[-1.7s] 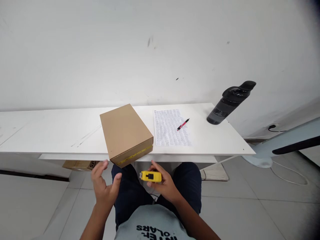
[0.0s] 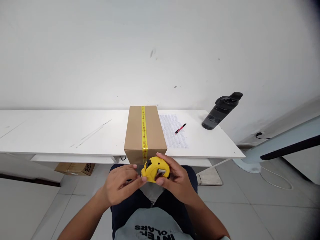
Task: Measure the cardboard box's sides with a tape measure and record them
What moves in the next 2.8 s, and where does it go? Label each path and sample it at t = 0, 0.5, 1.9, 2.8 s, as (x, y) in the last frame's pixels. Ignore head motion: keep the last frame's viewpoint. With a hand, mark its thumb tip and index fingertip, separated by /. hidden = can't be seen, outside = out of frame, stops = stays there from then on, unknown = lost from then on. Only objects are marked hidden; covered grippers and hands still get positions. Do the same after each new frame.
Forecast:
cardboard box with yellow tape: (145, 133) (145, 133) (148, 134) (154, 133)
yellow tape measure: (155, 169) (192, 140) (178, 146) (191, 184)
left hand: (139, 179)/(144, 180) (104, 147)/(104, 142) (125, 152)/(125, 151) (189, 199)/(188, 192)
right hand: (155, 181)/(154, 156) (193, 146)/(198, 133) (177, 153)/(181, 138) (201, 185)/(189, 173)

